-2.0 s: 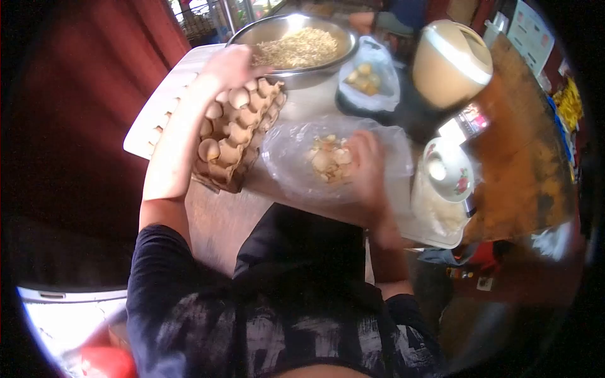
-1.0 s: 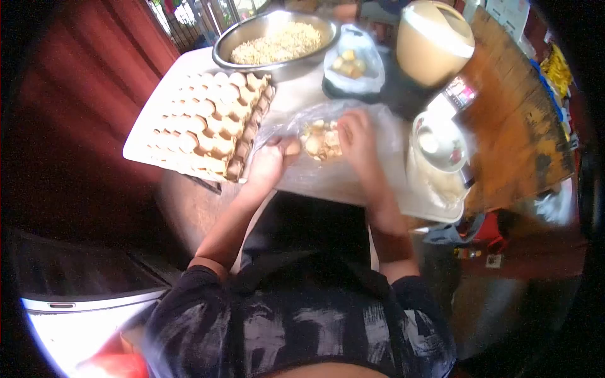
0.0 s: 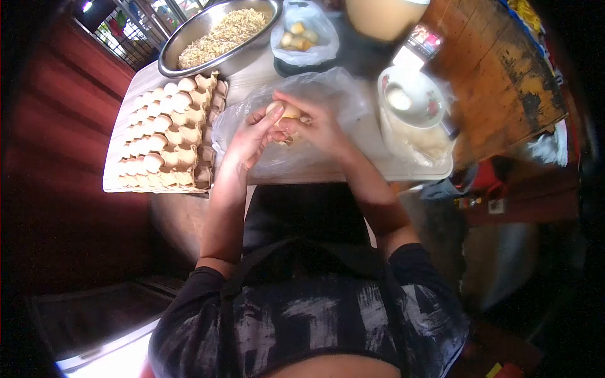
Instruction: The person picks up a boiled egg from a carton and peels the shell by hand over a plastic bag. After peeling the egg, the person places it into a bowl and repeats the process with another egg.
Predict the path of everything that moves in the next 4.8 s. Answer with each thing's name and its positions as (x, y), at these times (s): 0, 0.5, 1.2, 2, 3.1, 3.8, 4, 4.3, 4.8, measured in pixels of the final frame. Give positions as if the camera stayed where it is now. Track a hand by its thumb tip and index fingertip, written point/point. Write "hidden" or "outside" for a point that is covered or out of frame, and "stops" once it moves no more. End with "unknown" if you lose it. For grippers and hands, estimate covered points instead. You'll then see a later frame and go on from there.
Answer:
left hand: (278, 105)/(289, 107) (277, 107)/(287, 108) (279, 106)/(287, 115) (269, 95)/(279, 105) (280, 104)/(285, 108) (284, 111)/(285, 108) (271, 106)/(281, 108) (260, 102)/(274, 105) (268, 101)/(278, 104)
right hand: (282, 123)/(279, 90) (282, 119)/(276, 95) (290, 113)/(283, 101) (288, 110)/(290, 104) (295, 98)/(291, 96) (304, 92)/(303, 94) (308, 90)/(306, 92) (308, 90)/(306, 94) (301, 93)/(299, 93)

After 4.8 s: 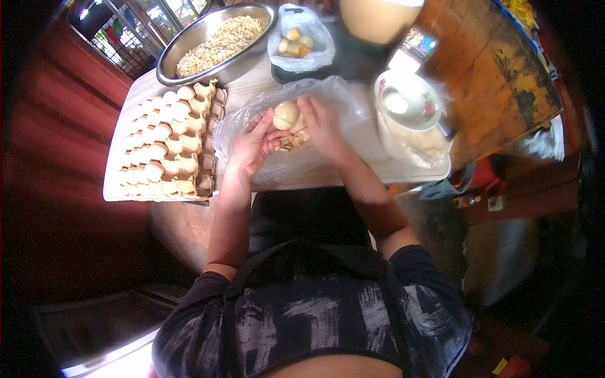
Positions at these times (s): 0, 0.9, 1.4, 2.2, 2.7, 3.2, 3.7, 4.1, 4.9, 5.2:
left hand: (267, 109)/(277, 111) (275, 106)/(286, 112) (282, 108)/(288, 112) (283, 109)/(289, 110) (284, 109)/(290, 111) (278, 108)/(284, 110) (288, 116)/(285, 109) (289, 124)/(283, 108) (290, 119)/(273, 93) (285, 110)/(281, 110)
right hand: (300, 100)/(297, 100) (297, 104)/(294, 98) (292, 109)/(289, 104) (298, 105)/(291, 103) (301, 104)/(294, 103) (300, 101)/(295, 100) (289, 108)/(281, 104) (300, 100)/(294, 102) (295, 101)/(287, 96) (296, 103)/(289, 98)

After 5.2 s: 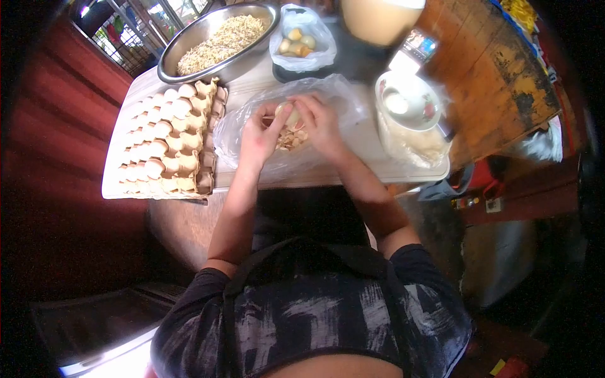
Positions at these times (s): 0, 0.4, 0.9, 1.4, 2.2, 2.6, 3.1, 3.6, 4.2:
yellowish boiled egg: (288, 114) (290, 114) (275, 108) (252, 99) (275, 48) (282, 32) stops
white boiled egg: (181, 107) (181, 107) (181, 107) (181, 107) (181, 107) (169, 114) (171, 105) (231, 104) (290, 109)
left hand: (286, 109)/(283, 109) (287, 113)/(284, 106) (263, 105)/(272, 101) (241, 85)/(264, 87) (301, 39)/(294, 24) (186, 94)/(170, 99) (187, 107)/(147, 99) (286, 127)/(283, 116) (286, 105)/(298, 110)
right hand: (298, 102)/(291, 97) (304, 97)/(294, 96) (309, 90)/(299, 90) (289, 114)/(284, 106) (288, 116)/(288, 110) (292, 108)/(293, 101) (295, 107)/(294, 101) (275, 139)/(273, 99) (289, 111)/(284, 92)

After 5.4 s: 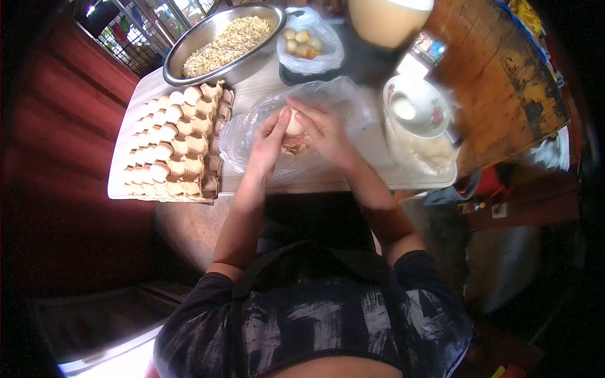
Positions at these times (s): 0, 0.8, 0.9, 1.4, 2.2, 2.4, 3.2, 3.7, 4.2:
left hand: (285, 110)/(295, 107) (280, 104)/(293, 106) (277, 102)/(292, 104) (282, 105)/(285, 103) (279, 107)/(291, 114) (281, 107)/(292, 115) (277, 110)/(285, 117) (282, 110)/(287, 117) (273, 108)/(283, 116)
right hand: (299, 114)/(293, 98) (301, 113)/(297, 98) (297, 117)/(294, 101) (295, 122)/(295, 107) (295, 118)/(292, 110) (296, 119)/(295, 111) (296, 116)/(298, 110) (298, 116)/(299, 110) (304, 113)/(306, 108)

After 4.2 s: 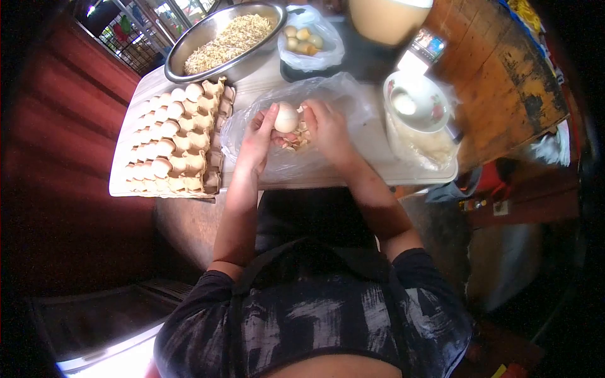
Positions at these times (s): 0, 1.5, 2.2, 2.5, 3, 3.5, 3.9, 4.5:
white boiled egg: (285, 117) (293, 119) (293, 116) (292, 116) (295, 115) stops
left hand: (274, 103)/(284, 111) (291, 119)/(294, 117) (296, 117)/(293, 115) (292, 117)/(290, 115) (291, 114)/(296, 112) (292, 116)/(299, 115) (286, 114)/(292, 111) (297, 122)/(299, 116)

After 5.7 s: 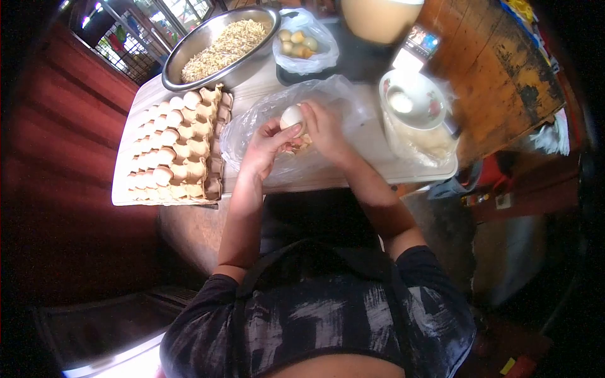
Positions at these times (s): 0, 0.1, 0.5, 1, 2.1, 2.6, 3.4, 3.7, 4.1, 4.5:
white boiled egg: (293, 120) (293, 119) (293, 119) (294, 120) (291, 116) (291, 116) (274, 116) (278, 114) (290, 112) (291, 114)
left hand: (297, 125)/(297, 120) (296, 124)/(295, 119) (288, 122)/(291, 115) (294, 122)/(295, 116) (287, 117)/(291, 113) (286, 118)/(292, 113) (257, 113)/(280, 110) (273, 112)/(282, 109) (292, 121)/(289, 108) (300, 121)/(285, 113)

